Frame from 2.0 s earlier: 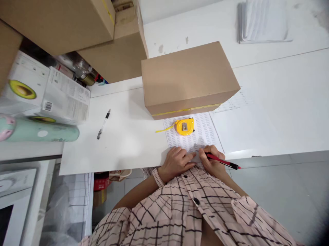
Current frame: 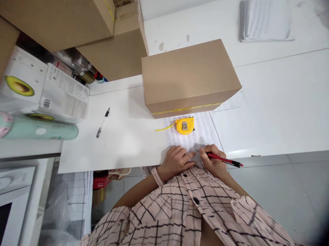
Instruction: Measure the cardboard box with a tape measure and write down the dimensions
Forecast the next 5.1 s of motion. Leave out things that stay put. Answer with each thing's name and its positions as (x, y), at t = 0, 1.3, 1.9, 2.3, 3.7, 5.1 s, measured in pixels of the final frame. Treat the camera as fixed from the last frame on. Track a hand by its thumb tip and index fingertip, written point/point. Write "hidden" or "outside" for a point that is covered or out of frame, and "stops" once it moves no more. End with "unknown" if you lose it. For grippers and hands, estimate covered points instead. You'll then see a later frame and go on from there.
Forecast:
red and black pen: (224, 160) (219, 136) stops
yellow tape measure: (185, 125) (185, 125) (185, 125) (185, 125) (129, 83) (126, 80)
left hand: (197, 163)/(193, 153) (196, 163)/(193, 153) (194, 159)/(192, 152) (187, 146)/(187, 141) (142, 89)/(121, 59) (131, 77)/(132, 73)
right hand: (200, 149)/(206, 156) (229, 126)/(225, 114) unknown

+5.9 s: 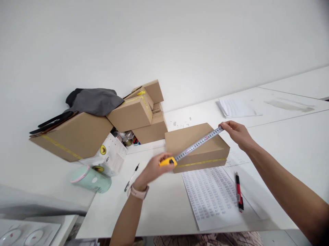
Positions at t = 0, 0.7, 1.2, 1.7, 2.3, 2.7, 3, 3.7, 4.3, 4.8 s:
yellow tape measure: (168, 163) (223, 184) (204, 192) (168, 169) (203, 183) (207, 191) (209, 189) (208, 201) (206, 215) (213, 212)
oblong cardboard box with yellow tape: (196, 147) (196, 147) (196, 147) (197, 145) (194, 139) (195, 139) (195, 139) (196, 144) (192, 146) (192, 146)
left hand: (175, 165)/(174, 157) (223, 171)/(223, 170) (214, 192)/(205, 177) (170, 163)/(169, 156) (213, 178)/(208, 174) (216, 184)/(210, 182) (219, 183)/(210, 177) (223, 218)/(210, 194) (221, 230)/(210, 208) (232, 237)/(208, 189)
right hand: (219, 123)/(220, 128) (189, 125)/(192, 130) (210, 112)/(204, 115) (215, 130)/(213, 130) (205, 120)/(197, 115) (206, 122)/(193, 119) (206, 123)/(194, 121) (200, 131)/(201, 124) (219, 160)/(215, 155) (228, 190)/(223, 193)

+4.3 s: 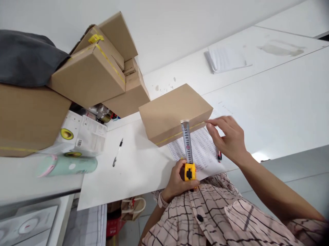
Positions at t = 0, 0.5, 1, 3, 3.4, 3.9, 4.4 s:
red and black pen: (219, 153) (219, 153) (218, 146) (229, 147) (243, 156) (233, 167) (232, 165)
yellow tape measure: (189, 173) (195, 171) (166, 126) (159, 114) stops
left hand: (201, 183)/(193, 166) (210, 185)/(191, 153) (178, 132)/(165, 113) (233, 183)/(227, 181) (211, 180)/(217, 176) (201, 182)/(204, 178) (206, 180)/(207, 174)
right hand: (204, 125)/(199, 120) (211, 153)/(205, 156) (212, 141)/(219, 136) (226, 141)/(221, 137) (230, 148)/(227, 149) (208, 157)/(209, 162) (208, 161)/(211, 164)

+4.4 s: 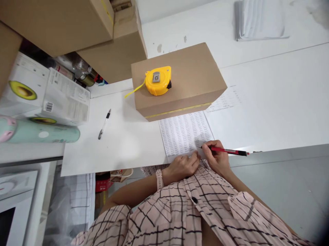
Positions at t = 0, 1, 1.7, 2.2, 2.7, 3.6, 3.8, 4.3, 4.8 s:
red and black pen: (226, 151) (222, 156) (227, 155) (224, 155) (224, 156) (224, 155) (230, 153) (225, 155) (224, 155)
right hand: (203, 145)/(205, 148) (201, 148)/(207, 154) (203, 147)/(210, 153) stops

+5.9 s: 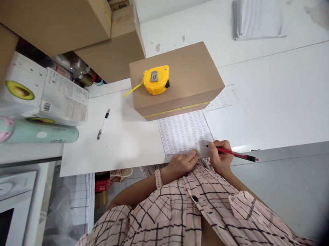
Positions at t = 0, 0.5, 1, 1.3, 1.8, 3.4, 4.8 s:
red and black pen: (232, 153) (225, 126) stops
yellow tape measure: (156, 79) (156, 79) (156, 80) (182, 107) (124, 90) (190, 149) (129, 120)
left hand: (193, 160)/(197, 155) (192, 153)/(198, 151) (163, 88)/(154, 64) (191, 118)/(178, 82) (128, 87)/(114, 68) (194, 156)/(196, 129) (130, 119)/(126, 102)
right hand: (210, 143)/(214, 149) (230, 124)/(224, 112) (232, 121)/(229, 112) (233, 110)/(210, 102) (260, 41)/(253, 44) (164, 37)/(171, 47) (219, 45)/(208, 46)

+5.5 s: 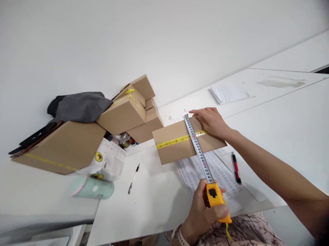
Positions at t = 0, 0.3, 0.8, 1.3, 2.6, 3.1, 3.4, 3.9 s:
red and black pen: (236, 168) (236, 168) (236, 168) (236, 168) (232, 165) (251, 175) (258, 190) (260, 194)
yellow tape measure: (217, 201) (220, 204) (213, 171) (216, 177) (205, 188) (200, 183) stops
left hand: (230, 214)/(217, 192) (235, 218)/(219, 195) (224, 174)/(214, 165) (234, 190)/(217, 168) (211, 196)/(200, 176) (240, 223)/(241, 213) (237, 217)/(246, 211) (235, 216)/(245, 212)
right hand: (199, 116)/(188, 113) (198, 117)/(185, 117) (197, 118)/(186, 119) (195, 120)/(188, 114) (228, 167)/(234, 160) (260, 184)/(247, 170) (248, 189)/(252, 189) (239, 186)/(243, 192)

